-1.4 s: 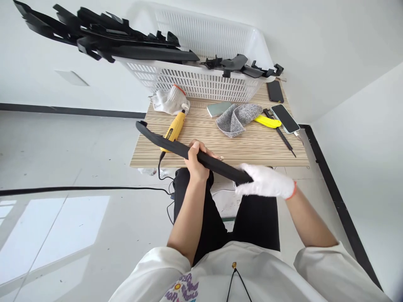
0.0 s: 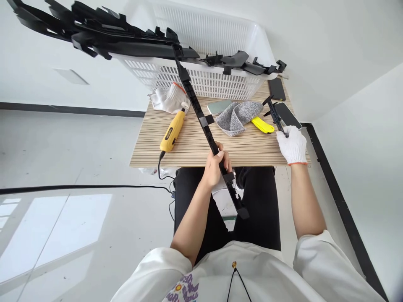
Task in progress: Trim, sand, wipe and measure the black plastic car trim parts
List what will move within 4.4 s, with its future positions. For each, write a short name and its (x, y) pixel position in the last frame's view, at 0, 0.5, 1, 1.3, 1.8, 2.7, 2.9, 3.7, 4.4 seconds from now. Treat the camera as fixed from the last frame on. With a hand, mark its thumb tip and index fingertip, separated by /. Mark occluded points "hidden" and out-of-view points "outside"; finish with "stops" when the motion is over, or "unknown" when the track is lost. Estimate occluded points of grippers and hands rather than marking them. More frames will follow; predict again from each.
long black plastic trim part: (209, 136) (221, 120) (220, 129) (223, 130) (223, 130) (222, 129) (222, 129) (215, 132) (212, 130)
black caliper: (276, 118) (246, 131) (236, 134) (234, 134) (234, 132) (231, 133) (231, 133) (245, 150) (232, 178)
left hand: (223, 151)/(221, 153) (225, 145)/(235, 147) (221, 144)/(235, 150) (226, 147)/(224, 161) (224, 147)/(224, 159) (225, 144)/(223, 160) (223, 144)/(225, 159) (214, 140)/(227, 145) (214, 141)/(224, 141)
right hand: (279, 133)/(281, 134) (255, 159)/(250, 150) (245, 161)/(239, 150) (238, 159)/(238, 157) (240, 152)/(244, 150) (236, 154)/(237, 145) (236, 155)/(237, 144) (245, 178)/(248, 157) (237, 200)/(243, 188)

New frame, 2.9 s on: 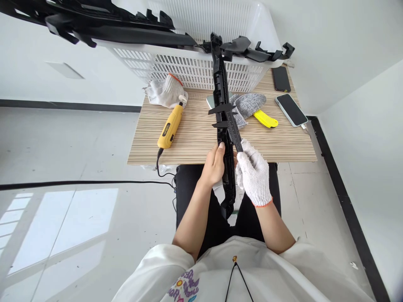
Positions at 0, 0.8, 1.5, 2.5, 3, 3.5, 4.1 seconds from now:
long black plastic trim part: (222, 124) (216, 127) (212, 125) (212, 126) (211, 125) (210, 129) (213, 136)
black caliper: (232, 128) (247, 146) (234, 175) (235, 175) (235, 174) (257, 162) (276, 134)
left hand: (224, 140)/(226, 156) (215, 136)/(229, 141) (214, 137)/(225, 137) stops
right hand: (238, 152)/(239, 140) (248, 176)/(251, 154) (239, 197)/(245, 185) (239, 194)/(242, 186) (240, 194)/(241, 185) (265, 175)/(268, 167) (288, 151)/(294, 138)

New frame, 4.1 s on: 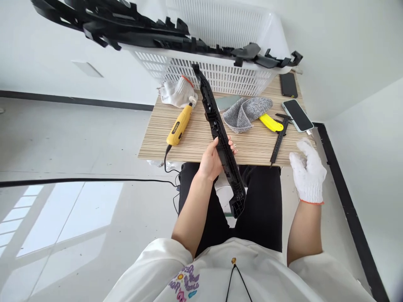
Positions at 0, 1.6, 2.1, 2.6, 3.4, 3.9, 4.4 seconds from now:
long black plastic trim part: (219, 136) hidden (277, 11) (267, 32) hidden hidden hidden
black plastic trim part with curved end: hidden hidden hidden hidden (192, 34) (172, 71) (136, 133)
left hand: (220, 137)/(229, 138) (208, 154)/(240, 153) (217, 152)/(240, 154) (197, 68)/(204, 77) (190, 36)/(175, 23) unknown

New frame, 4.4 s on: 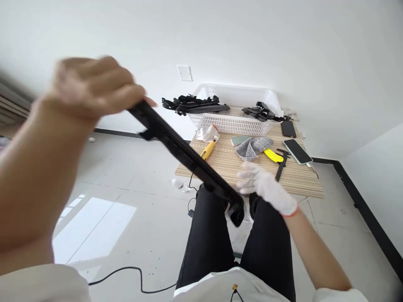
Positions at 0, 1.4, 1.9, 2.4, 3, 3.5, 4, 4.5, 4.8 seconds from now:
black caliper: (281, 164) (283, 170) (286, 166) (301, 137) (271, 128) (269, 134) stops
black plastic trim part with curved end: (186, 155) (249, 167) (246, 172) stops
left hand: (164, 97)/(149, 104) (253, 171)/(250, 167) (250, 172)/(247, 172) stops
right hand: (255, 173)/(244, 167) (279, 170)/(287, 171) (286, 176)/(290, 176) (308, 150)/(311, 153) (280, 138)/(285, 123) (279, 140)/(285, 127) (283, 140)/(289, 141) stops

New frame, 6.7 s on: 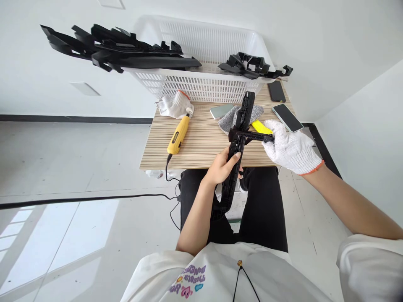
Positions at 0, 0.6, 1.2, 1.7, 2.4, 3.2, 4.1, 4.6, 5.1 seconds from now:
black caliper: (253, 136) (266, 121) (303, 55) (312, 18) (287, 84) (286, 88) stops
black plastic trim part with curved end: (235, 154) (234, 153) (263, 116) (266, 83) (272, 78) (270, 80) stops
left hand: (241, 152)/(237, 156) (241, 152)/(237, 155) (242, 167)/(247, 165) (243, 160)/(240, 158) stops
right hand: (268, 143)/(269, 125) (257, 138)/(259, 139) (267, 98)/(280, 113) (292, 61)/(302, 54) (299, 94)/(315, 62) (296, 101)/(313, 69) (295, 99)/(308, 75) (294, 102)/(310, 78) (294, 103)/(310, 79)

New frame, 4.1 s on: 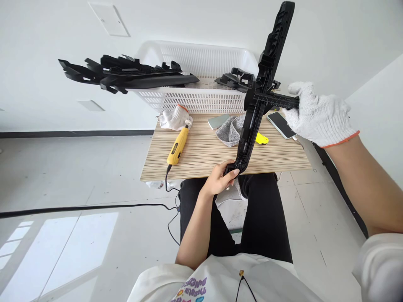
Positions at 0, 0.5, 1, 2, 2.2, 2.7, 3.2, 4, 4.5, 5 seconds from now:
black caliper: (275, 99) (274, 100) (274, 100) (274, 100) (274, 100) (276, 100) (286, 81) (287, 79) (287, 80) (290, 72)
right hand: (285, 109)/(295, 88) (284, 112)/(296, 90) (284, 113)/(297, 91) (285, 111)/(297, 94) (286, 110)/(297, 94) (278, 112)/(301, 87) (298, 97)/(313, 69) (301, 94)/(314, 71) (302, 91)/(311, 70) (301, 82)/(318, 60)

